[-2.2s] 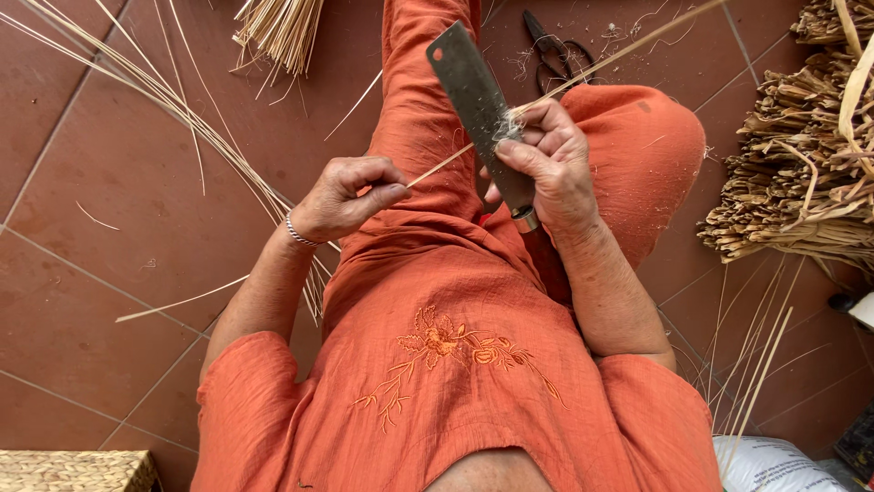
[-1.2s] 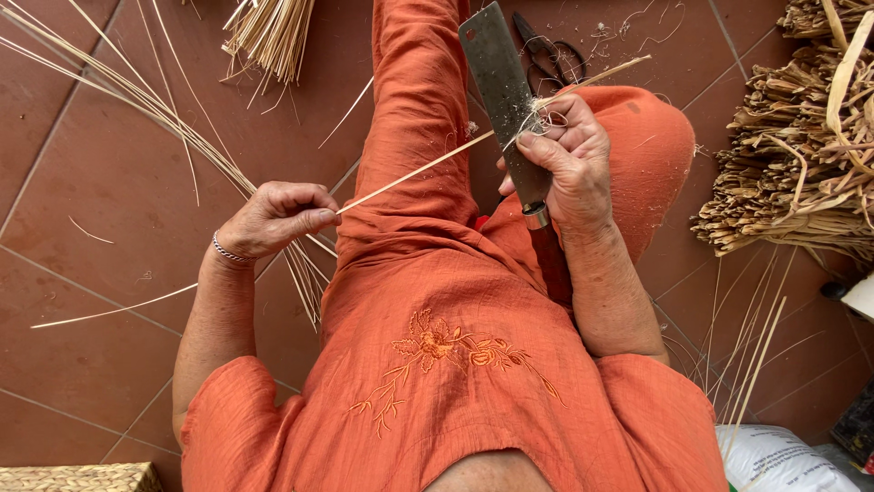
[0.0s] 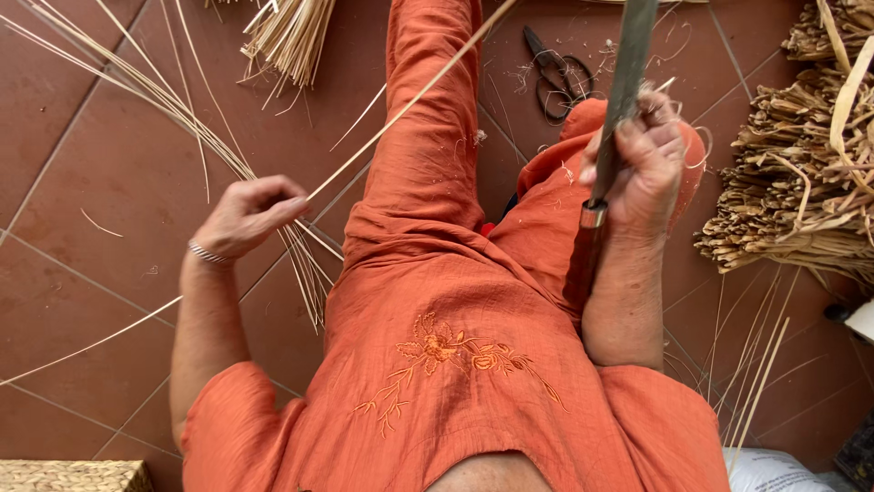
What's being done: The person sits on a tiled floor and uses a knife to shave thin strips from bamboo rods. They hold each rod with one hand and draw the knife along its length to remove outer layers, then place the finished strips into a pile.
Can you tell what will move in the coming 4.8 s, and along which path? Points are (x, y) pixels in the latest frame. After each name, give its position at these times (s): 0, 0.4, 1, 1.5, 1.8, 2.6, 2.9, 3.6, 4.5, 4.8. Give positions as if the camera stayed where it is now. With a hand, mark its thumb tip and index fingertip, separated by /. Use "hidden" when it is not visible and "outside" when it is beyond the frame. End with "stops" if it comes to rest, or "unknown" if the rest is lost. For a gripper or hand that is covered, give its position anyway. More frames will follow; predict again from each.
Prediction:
cleaver knife with wooden handle: (610, 144) (503, 173) (493, 179) (542, 159) (580, 150) (597, 124) (587, 127) (573, 137) (531, 158) (542, 154)
thin bamboo strip: (417, 96) (600, 56) (575, 70) (556, 109) (499, 137) (80, 153) outside (652, 45) (650, 22) (648, 38)
left hand: (303, 205)/(307, 205) (435, 153)/(434, 146) (446, 177)/(447, 171) (390, 206)/(388, 202) (341, 216)/(339, 213) (17, 112)/(17, 97) (130, 73)/(116, 72) (458, 147)/(459, 131) (484, 131)/(485, 123) (462, 147)/(463, 141)
right hand: (625, 118)/(631, 93) (505, 154)/(503, 109) (496, 160)/(501, 131) (555, 141)/(567, 107) (584, 126)/(604, 95) (611, 90)/(624, 63) (596, 95)/(599, 48) (583, 103)/(584, 52) (528, 134)/(529, 98) (551, 124)/(558, 93)

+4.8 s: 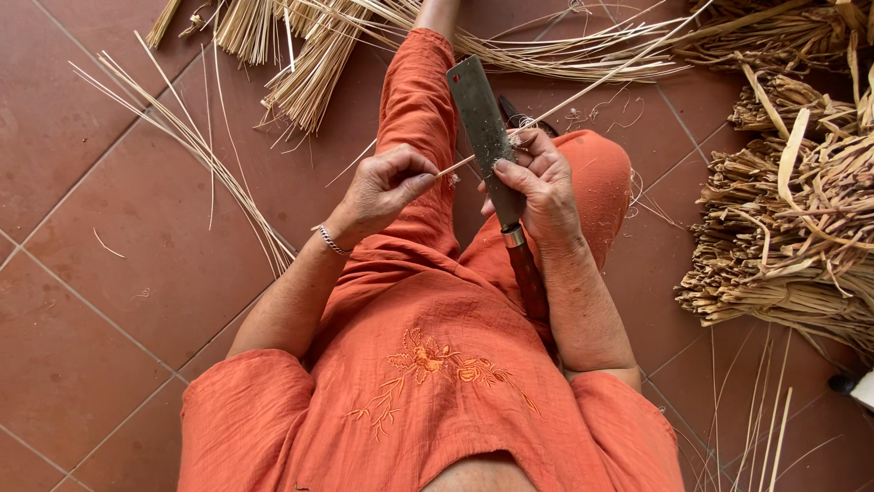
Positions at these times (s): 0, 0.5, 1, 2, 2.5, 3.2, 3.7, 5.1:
cleaver knife with wooden handle: (500, 187) (515, 183) (480, 188) (480, 198) (489, 185) (500, 184) (509, 181) (606, 146)
thin bamboo strip: (580, 93) (561, 120) (561, 70) (551, 90) (537, 104) (483, 155) (444, 174) hidden
left hand: (431, 181)/(432, 177) (369, 200)/(373, 197) (428, 184)/(433, 177) (442, 183)/(445, 176) (413, 193)/(418, 189) (371, 219)/(376, 217) (338, 228)/(345, 226) (289, 103)/(282, 90)
right hand: (506, 161)/(511, 136) (523, 160)/(530, 137) (480, 160)/(485, 139) (480, 168)/(488, 147) (486, 157)/(496, 138) (501, 161)/(512, 141) (512, 154)/(523, 136) (618, 111)/(623, 115)

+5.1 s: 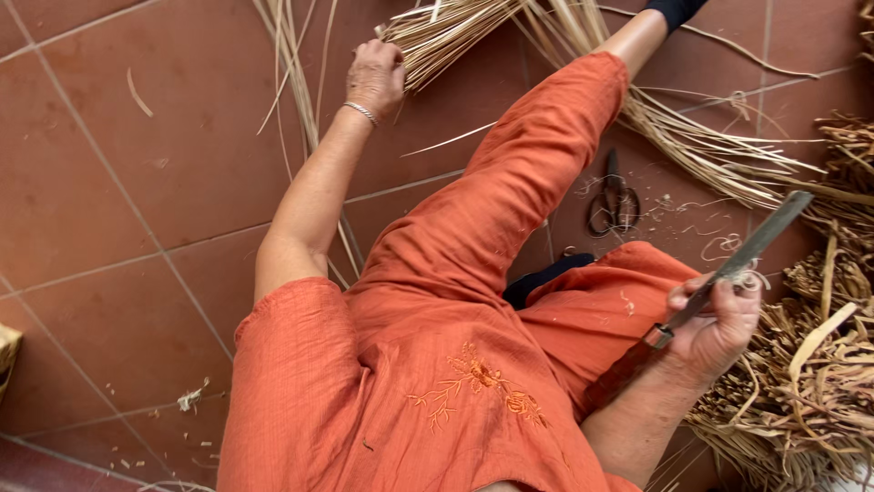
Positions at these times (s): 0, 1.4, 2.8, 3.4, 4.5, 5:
cleaver knife with wooden handle: (696, 301) (692, 330) (689, 324) (691, 325) (702, 300) (729, 250)
slim tied bundle of bamboo strips: hidden hidden outside outside outside (237, 156)
left hand: (407, 61)/(407, 44) (510, 20)/outside outside outside outside (236, 147)/(247, 147)
right hand: (728, 279)/(731, 285) (717, 318)/(720, 311) (708, 317)/(713, 303) (709, 319)/(715, 305) (734, 281)/(744, 272) (744, 226)/(752, 217)

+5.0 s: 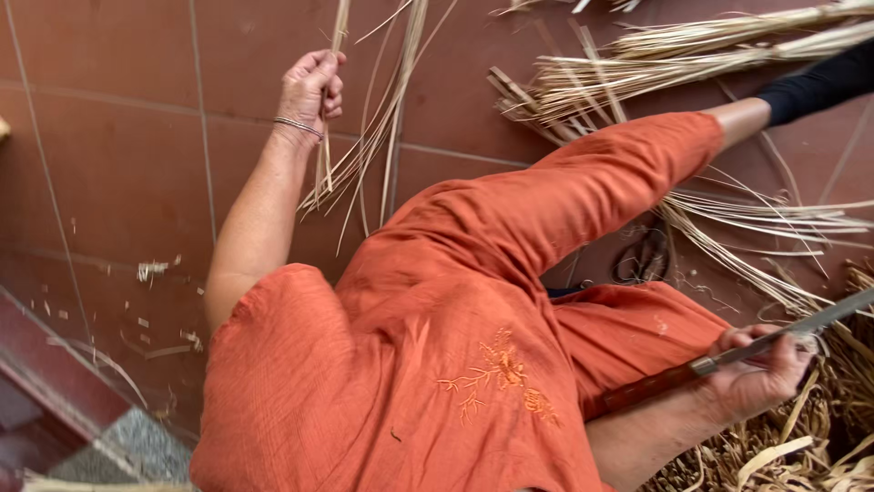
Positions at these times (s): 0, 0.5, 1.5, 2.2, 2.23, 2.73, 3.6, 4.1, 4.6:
cleaver knife with wooden handle: (744, 351) (768, 334) (766, 316) (762, 324) (761, 324) (730, 358) (685, 402) (684, 387) (685, 379)
slim tied bundle of bamboo strips: (335, 55) (339, 130) (371, 88) (335, 76) (331, 73) (343, 20) stops
bunch of loose shaved bamboo strips: (389, 102) (389, 102) (389, 102) (314, 101) (307, 103) outside stops
medium tied bamboo bundle: (751, 23) (751, 23) (751, 23) (751, 23) (751, 23) (751, 23) (751, 23) outside hidden
left hand: (340, 45)/(348, 52) (336, 146)/(337, 134) (401, 151)/(344, 108) (332, 95)/(317, 74) (330, 96)/(311, 71) (449, 89)/(456, 66) (692, 65)/(696, 24) outside unknown
right hand: (769, 335)/(778, 330) (807, 303)/(816, 300) (810, 296)/(822, 293) (795, 310)/(807, 306) (794, 309)/(805, 305) (766, 342)/(778, 338) (713, 398)/(721, 382) (707, 384)/(712, 370) (702, 378)/(710, 369)

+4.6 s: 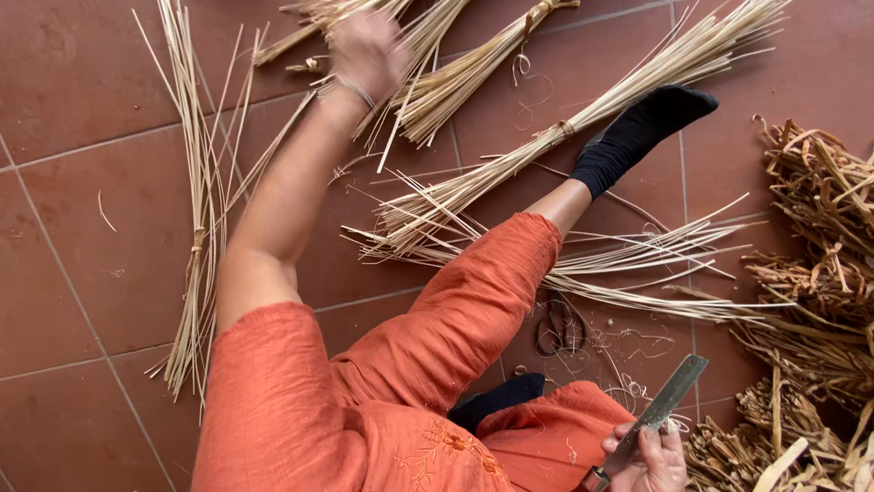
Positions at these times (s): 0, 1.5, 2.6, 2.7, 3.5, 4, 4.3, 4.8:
cleaver knife with wooden handle: (632, 440) (624, 454) (614, 446) (617, 446) (640, 410) (648, 396) (644, 441) outside
long thick tied bamboo bundle: (563, 130) (438, 91) hidden hidden (68, 216) (68, 231) stops
right hand: (647, 433)/(651, 420) (655, 433)/(661, 422) (646, 422)/(653, 409) (647, 423)/(656, 406) (663, 385)/(673, 367) (670, 371)/(680, 354) (673, 423)/(683, 409) outside

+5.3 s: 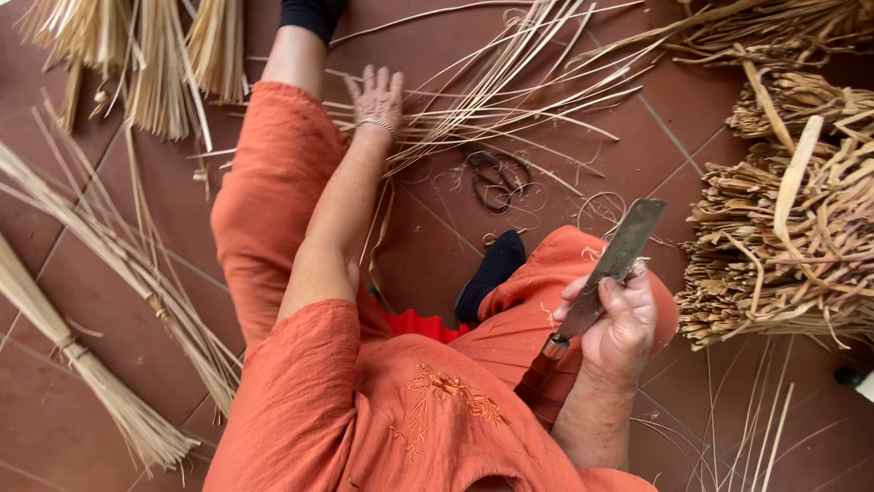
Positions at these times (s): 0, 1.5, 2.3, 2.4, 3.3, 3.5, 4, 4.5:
cleaver knife with wooden handle: (584, 307) (464, 321) (412, 342) (416, 341) (419, 335) (416, 341) (441, 326) (429, 320)
thin bamboo strip: hidden (508, 217) (455, 221) (457, 221) (455, 232) (446, 241) (463, 246) (480, 235)
left hand: (390, 92)/(404, 57) (354, 296)/(367, 291) (360, 311)/(368, 299) (354, 316)/(362, 305) (331, 336)/(340, 326) (325, 334)/(334, 322) (267, 352)/(275, 338) (336, 332)/(327, 288)
right hand: (608, 282)/(608, 264) (454, 288)/(452, 238) (392, 314)/(392, 284) (397, 311)/(399, 282) (402, 308)/(406, 277) (396, 311)/(401, 282) (429, 292)/(439, 265) (412, 287)/(424, 261)

